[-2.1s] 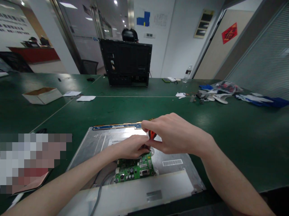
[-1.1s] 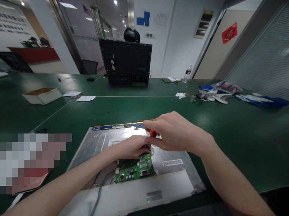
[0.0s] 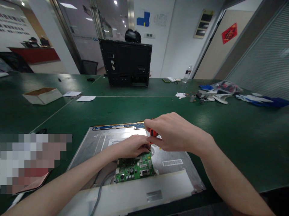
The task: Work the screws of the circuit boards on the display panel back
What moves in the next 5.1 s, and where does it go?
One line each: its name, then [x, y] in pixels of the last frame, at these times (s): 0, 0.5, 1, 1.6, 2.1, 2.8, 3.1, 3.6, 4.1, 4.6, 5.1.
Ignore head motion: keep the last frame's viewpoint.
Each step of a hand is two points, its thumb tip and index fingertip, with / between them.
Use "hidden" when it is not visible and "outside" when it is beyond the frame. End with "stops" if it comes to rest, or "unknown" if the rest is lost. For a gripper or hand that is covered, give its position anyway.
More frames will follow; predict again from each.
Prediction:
orange and black screwdriver: [153, 134] [155, 133] [162, 127] [169, 130] [187, 138] [186, 144] [186, 144] [194, 144] [190, 141] [196, 140] [194, 141]
left hand: [147, 151]/[150, 151] [146, 152]/[149, 151] [127, 128]/[126, 130] [125, 143]/[127, 145] [152, 169]/[157, 173] [154, 169]/[158, 170] [155, 170]/[157, 171] [155, 178]/[157, 172] [157, 166]/[159, 164] [161, 159]/[161, 164] [154, 173]/[155, 176]
right hand: [151, 137]/[152, 134] [153, 136]/[155, 131] [158, 129]/[162, 124] [166, 132]/[169, 126] [184, 133]/[189, 136] [184, 139]/[189, 142] [185, 139]/[189, 142] [188, 140]/[194, 139] [186, 137]/[191, 137] [191, 136]/[196, 137] [189, 137]/[194, 138]

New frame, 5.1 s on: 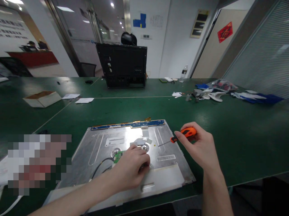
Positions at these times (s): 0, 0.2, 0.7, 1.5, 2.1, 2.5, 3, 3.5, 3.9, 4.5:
orange and black screwdriver: [181, 136] [177, 137] [173, 138] [171, 146] [172, 152] [161, 154] [157, 155] [155, 157] [153, 159] [150, 155]
left hand: [146, 167]/[147, 169] [148, 166]/[147, 170] [147, 168]/[147, 171] [146, 168]/[147, 171] [145, 171]/[148, 171] [145, 169]/[146, 170] [145, 170]/[147, 172] [143, 172]/[146, 174] stops
right hand: [176, 133]/[181, 133] [172, 134]/[177, 134] [168, 134]/[174, 135] [165, 146]/[171, 143] [165, 152]/[172, 145] [153, 158]/[159, 150] [149, 159]/[153, 151] [148, 162]/[147, 146] [144, 167]/[145, 150] [146, 158]/[144, 143]

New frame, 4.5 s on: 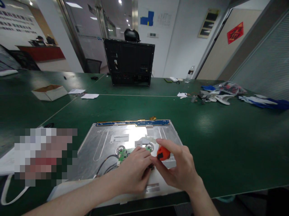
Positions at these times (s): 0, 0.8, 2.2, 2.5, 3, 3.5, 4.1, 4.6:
right hand: [156, 158]/[156, 142] [157, 162]/[153, 148] [156, 159]/[156, 145] [158, 155]/[157, 138] stops

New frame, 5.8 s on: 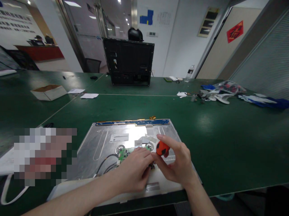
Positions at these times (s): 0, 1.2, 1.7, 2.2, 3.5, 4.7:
right hand: [156, 154]/[157, 138] [157, 153]/[157, 138] [160, 157]/[157, 138] [156, 158]/[156, 143] [158, 158]/[156, 142] [155, 160]/[155, 144]

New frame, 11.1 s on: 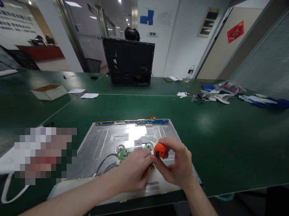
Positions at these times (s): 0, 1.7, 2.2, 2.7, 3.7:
orange and black screwdriver: [159, 152] [162, 153] [158, 155] [154, 153] [160, 153]
right hand: [154, 157]/[158, 144] [158, 155]/[160, 146] [154, 159]/[153, 146] [159, 157]/[150, 145] [156, 159]/[160, 148]

